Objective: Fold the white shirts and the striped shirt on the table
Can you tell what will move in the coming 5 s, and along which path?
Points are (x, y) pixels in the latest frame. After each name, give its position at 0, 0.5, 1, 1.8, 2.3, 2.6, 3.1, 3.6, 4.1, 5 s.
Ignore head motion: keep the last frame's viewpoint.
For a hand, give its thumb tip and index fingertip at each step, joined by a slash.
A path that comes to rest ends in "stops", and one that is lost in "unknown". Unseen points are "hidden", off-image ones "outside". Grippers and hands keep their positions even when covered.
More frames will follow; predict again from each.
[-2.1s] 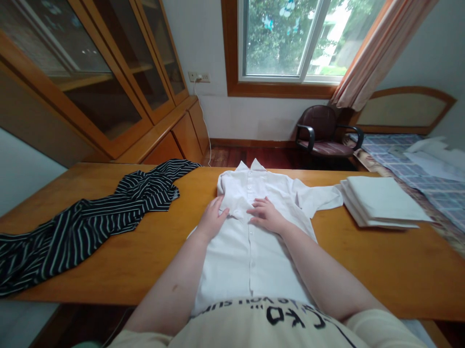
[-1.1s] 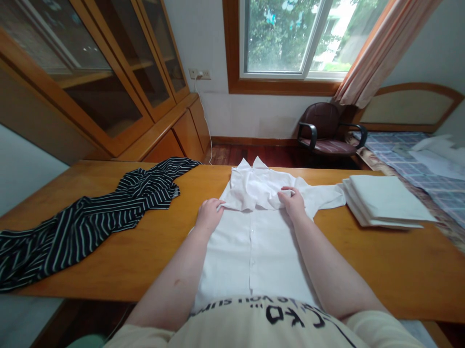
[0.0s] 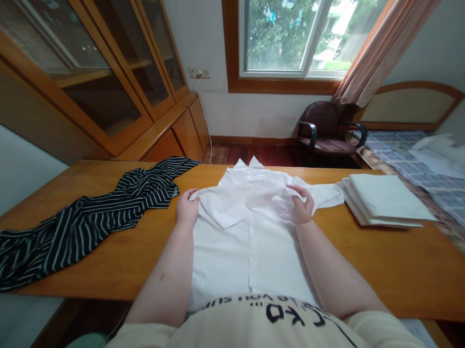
left hand: (197, 197)/(197, 190) (194, 205)/(200, 202) (188, 185)/(192, 182) (213, 177)/(207, 177) (226, 167)/(221, 171) (228, 169)/(232, 165) (223, 172)/(225, 171) (207, 202)/(209, 194) (200, 199)/(201, 206) (203, 169)/(203, 166)
right hand: (292, 192)/(289, 186) (266, 202)/(264, 202) (259, 217)/(262, 217) (260, 214)/(266, 216) (260, 213)/(266, 216) (260, 213)/(265, 216) (261, 212)/(266, 216) (262, 210)/(268, 213) (277, 195)/(280, 199) (279, 194)/(281, 197)

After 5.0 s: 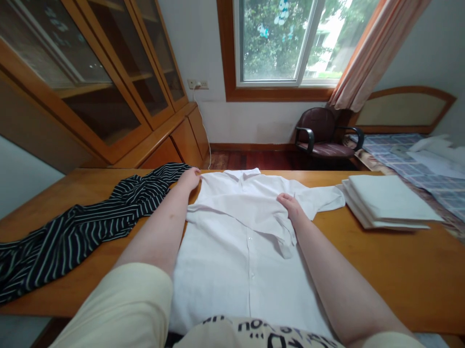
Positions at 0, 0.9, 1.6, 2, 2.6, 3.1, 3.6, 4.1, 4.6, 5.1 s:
left hand: (200, 175)/(200, 172) (193, 214)/(194, 212) (198, 213)/(202, 207) (199, 197)/(200, 198) (203, 203)/(205, 189) (205, 205)/(205, 186) (203, 198)/(202, 188) (203, 197)/(203, 196) (204, 200)/(208, 194) (204, 200)/(207, 193)
right hand: (277, 198)/(280, 201) (284, 198)/(284, 202) (275, 209)/(259, 207) (271, 217)/(260, 219) (274, 205)/(265, 201) (275, 209)/(267, 205) (275, 221)/(265, 211) (273, 205)/(272, 200) (275, 212)/(266, 207) (295, 246)/(293, 240)

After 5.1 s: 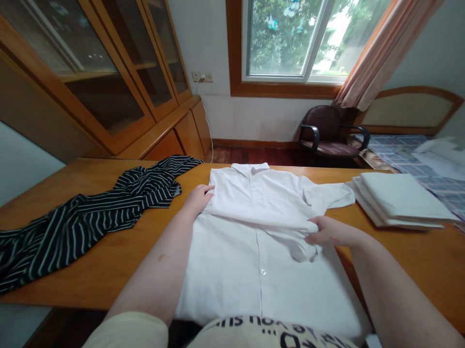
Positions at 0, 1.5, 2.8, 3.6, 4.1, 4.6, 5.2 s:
left hand: (212, 193)/(214, 187) (199, 204)/(196, 206) (203, 200)/(203, 201) (226, 204)/(225, 192) (233, 187)/(224, 176) unknown
right hand: (308, 241)/(304, 236) (303, 253)/(303, 254) (299, 232)/(303, 236) (296, 229)/(301, 235) (296, 230)/(301, 235) (302, 249)/(315, 251) (314, 245)/(319, 247)

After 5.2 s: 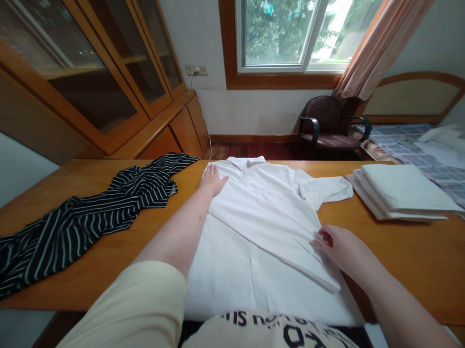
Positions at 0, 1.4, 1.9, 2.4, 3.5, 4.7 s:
left hand: (227, 175)/(215, 165) (227, 175)/(215, 165) (217, 176)/(216, 166) unknown
right hand: (313, 240)/(318, 242) (295, 273)/(287, 244) (294, 273)/(288, 244) (293, 270)/(287, 240) (323, 185)/(329, 183) (279, 219)/(268, 209)

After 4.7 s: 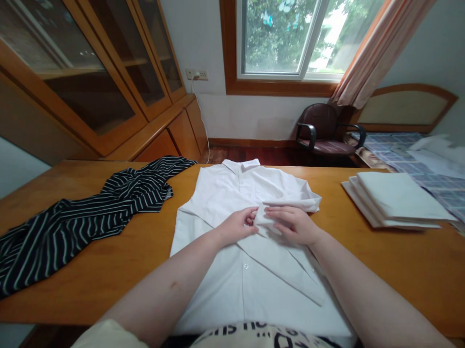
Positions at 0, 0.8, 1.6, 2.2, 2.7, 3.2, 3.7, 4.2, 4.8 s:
left hand: (260, 232)/(263, 210) (208, 192)/(209, 185) (221, 193)/(222, 196) (214, 189)/(216, 189) (215, 192)/(217, 191) (222, 199)/(227, 205) (224, 221)/(226, 220) (235, 218)/(237, 220) (235, 223)/(235, 227)
right hand: (276, 226)/(265, 216) (296, 201)/(299, 187) (305, 192)/(302, 191) (295, 201)/(299, 194) (299, 198)/(305, 195) (295, 201)/(299, 202) (297, 198)/(296, 193) (296, 201)/(291, 201) (266, 185)/(267, 174)

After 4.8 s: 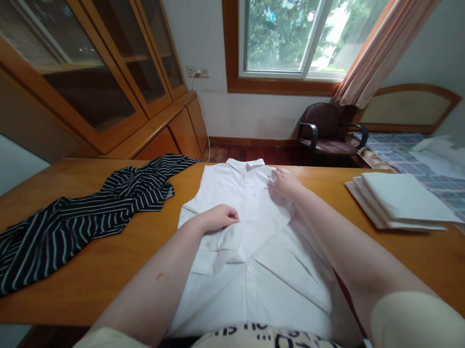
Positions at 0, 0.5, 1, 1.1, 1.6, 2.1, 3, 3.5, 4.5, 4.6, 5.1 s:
left hand: (238, 224)/(237, 227) (236, 228)/(234, 229) (234, 231)/(230, 232) (233, 231)/(230, 233) (233, 231)/(231, 233) (234, 232)/(229, 232) (229, 234)/(224, 234) (234, 232)/(224, 233) stops
right hand: (268, 184)/(270, 173) (296, 168)/(294, 166) (289, 171)/(285, 169) (288, 171)/(284, 170) (283, 176)/(287, 181) (293, 199)/(299, 202) (287, 198)/(290, 199) (293, 192)/(296, 197) (289, 196)/(298, 200) (288, 192)/(291, 188) (278, 196)/(277, 184)

